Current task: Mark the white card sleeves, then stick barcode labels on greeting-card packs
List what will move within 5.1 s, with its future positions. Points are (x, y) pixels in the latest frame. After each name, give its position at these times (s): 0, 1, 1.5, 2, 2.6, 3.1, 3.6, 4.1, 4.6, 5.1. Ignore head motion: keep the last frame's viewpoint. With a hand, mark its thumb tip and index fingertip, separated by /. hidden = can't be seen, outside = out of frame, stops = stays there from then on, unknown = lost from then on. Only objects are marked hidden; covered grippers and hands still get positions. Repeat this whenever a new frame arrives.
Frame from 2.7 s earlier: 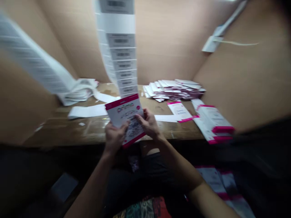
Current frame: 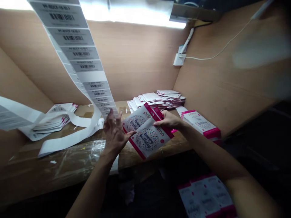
bundle of pink-edged birthday packs: (148, 131) (143, 137) (133, 138) (130, 129) (126, 135) (128, 136) (140, 138) (136, 140) (119, 193) (98, 188)
long barcode label strip: (93, 79) (82, 82) stops
white card sleeve strip: (157, 132) (157, 132) (157, 132) (157, 132) (157, 132) (157, 132) (157, 132) (157, 132) (148, 136) (150, 145)
left hand: (139, 131)/(126, 112) (138, 133)/(136, 131) (130, 137)/(129, 135) (126, 130)/(122, 125) (124, 136)/(122, 131) (127, 138)/(126, 135) (134, 143)/(127, 134) (134, 148)/(129, 142) (114, 195)/(111, 187) (94, 189)/(89, 185)
right hand: (154, 126)/(152, 123) (150, 129)/(151, 127) (163, 116)/(166, 115) (148, 102)/(146, 99) (158, 98)/(159, 100) (157, 100)/(155, 102) (162, 123)/(151, 118) outside/(147, 202) (129, 143)/(130, 140) (141, 168)/(136, 159)

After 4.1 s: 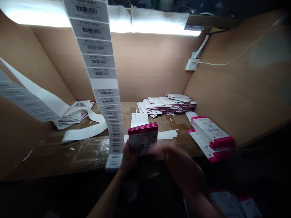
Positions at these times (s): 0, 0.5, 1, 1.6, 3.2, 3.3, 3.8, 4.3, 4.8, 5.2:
bundle of pink-edged birthday packs: (143, 139) (124, 185) (105, 177) (123, 177) (130, 186) (131, 184) (131, 181) (128, 182) (104, 179) (106, 145)
long barcode label strip: (104, 84) (104, 84) (104, 84) (104, 84) (104, 84) (104, 84) (104, 84) (104, 84) (104, 84) (112, 94)
white card sleeve strip: (165, 135) (154, 137) (156, 146) (132, 164) (107, 188) (109, 186) (131, 176) (130, 180) (107, 174) (111, 140)
left hand: (141, 146)/(136, 140) (120, 185)/(118, 179) (103, 176)/(99, 173) (123, 177)/(118, 166) (108, 184)/(118, 170) (111, 185)/(122, 170) (116, 181)/(122, 177) (117, 183)/(118, 178) (103, 178)/(100, 171) (108, 144)/(106, 137)
right hand: outside/(151, 188) (136, 141)/(137, 139) (146, 167)/(141, 158) (126, 166)/(138, 165) (134, 171)/(136, 164) (134, 170)/(137, 164) (134, 171)/(139, 164) (131, 172)/(136, 164) (128, 164)/(131, 155) (118, 171)/(118, 167)

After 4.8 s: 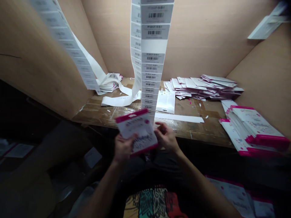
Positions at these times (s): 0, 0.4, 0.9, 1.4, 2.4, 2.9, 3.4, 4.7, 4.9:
bundle of pink-edged birthday packs: (137, 132) (142, 107) (148, 106) (144, 104) (196, 115) (255, 122) (256, 117) stops
bundle of pink-edged birthday packs: hidden hidden hidden hidden hidden hidden hidden (183, 97) (179, 102)
long barcode label strip: (153, 59) (154, 55) (152, 53) (147, 55) (155, 57) (136, 63) (142, 60) (147, 38) (147, 38)
white card sleeve strip: (137, 131) (142, 105) (148, 104) (144, 104) (197, 114) hidden hidden hidden hidden
small barcode label: hidden hidden (153, 138) (164, 135) hidden hidden hidden hidden hidden
left hand: (136, 131)/(132, 128) (142, 107)/(138, 103) (148, 104)/(144, 101) (147, 104)/(142, 100) (144, 98)/(145, 98) (143, 110)/(140, 103) (153, 118)/(155, 113) (180, 100)/(177, 97) (175, 109)/(171, 105)
right hand: (154, 128)/(156, 123) (146, 131)/(144, 129) (159, 131)/(158, 128) (171, 133)/(170, 134) (213, 110)/(210, 113) (220, 110)/(228, 103) (196, 86)/(195, 83) (209, 90)/(201, 90) (200, 99)/(193, 98)

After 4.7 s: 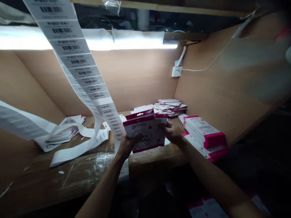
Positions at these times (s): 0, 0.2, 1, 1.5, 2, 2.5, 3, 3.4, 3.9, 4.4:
bundle of pink-edged birthday packs: (145, 131) (144, 136) (110, 145) (132, 144) (126, 159) (114, 213) (124, 187) (132, 184) (132, 183) (136, 188)
white card sleeve strip: (138, 163) (138, 163) (138, 163) (138, 163) (138, 163) (150, 147) (144, 141) (127, 190) (120, 196) (122, 202)
left hand: (142, 136)/(140, 132) (142, 145)/(139, 141) (106, 146)/(108, 145) (128, 149)/(121, 143) (125, 162)/(122, 157) (107, 214)/(108, 205) (120, 183)/(119, 177) (127, 180)/(125, 173) (128, 179)/(126, 171) (132, 186)/(127, 175)
right hand: (161, 122)/(157, 120) (159, 129)/(155, 128) (137, 138)/(133, 140) (149, 135)/(142, 139) (148, 162)/(148, 151) (145, 150)/(145, 151) (152, 135)/(153, 138) (142, 167)/(151, 168) (140, 174)/(144, 163) (147, 177)/(148, 172)

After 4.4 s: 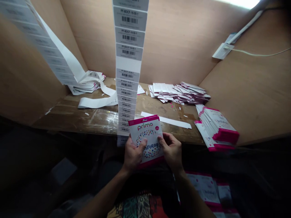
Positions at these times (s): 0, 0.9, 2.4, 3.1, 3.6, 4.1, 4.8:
bundle of pink-edged birthday packs: (147, 141) (151, 145) (144, 145) (145, 146) (108, 120) (121, 105) (128, 108)
long barcode label strip: (128, 67) (128, 67) (128, 67) (128, 67) (128, 67) (120, 65) (126, 66)
white card sleeve strip: (150, 139) (148, 145) (140, 147) (143, 146) (110, 122) (123, 105) (129, 106)
small barcode label: hidden hidden hidden hidden hidden (127, 142) (135, 144)
left hand: (147, 138)/(140, 131) (138, 138)/(143, 139) (133, 140)/(139, 141) (140, 145)/(143, 144) (113, 126)/(111, 120) (124, 104)/(122, 102) (130, 106)/(127, 106)
right hand: (159, 136)/(159, 135) (157, 140)/(156, 136) (145, 140)/(148, 137) (147, 144)/(151, 140) (140, 135)/(140, 131) (130, 140)/(135, 132) (139, 139)/(137, 141)

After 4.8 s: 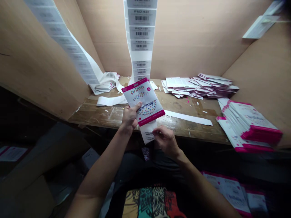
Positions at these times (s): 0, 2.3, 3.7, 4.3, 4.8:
bundle of pink-edged birthday packs: (143, 102) (250, 114) (257, 114) stops
bundle of pink-edged birthday packs: hidden hidden (177, 104) (177, 110) (161, 115)
long barcode label strip: (141, 59) (131, 56) (143, 36) stops
white-backed card pack: hidden hidden (173, 77) (173, 77) (165, 82)
left hand: (144, 101)/(141, 101) (142, 107)/(134, 99) (172, 107)/(167, 101) (174, 119)/(167, 111) (159, 118)/(155, 116)
right hand: (154, 133)/(152, 135) (242, 111)/(255, 104) unknown

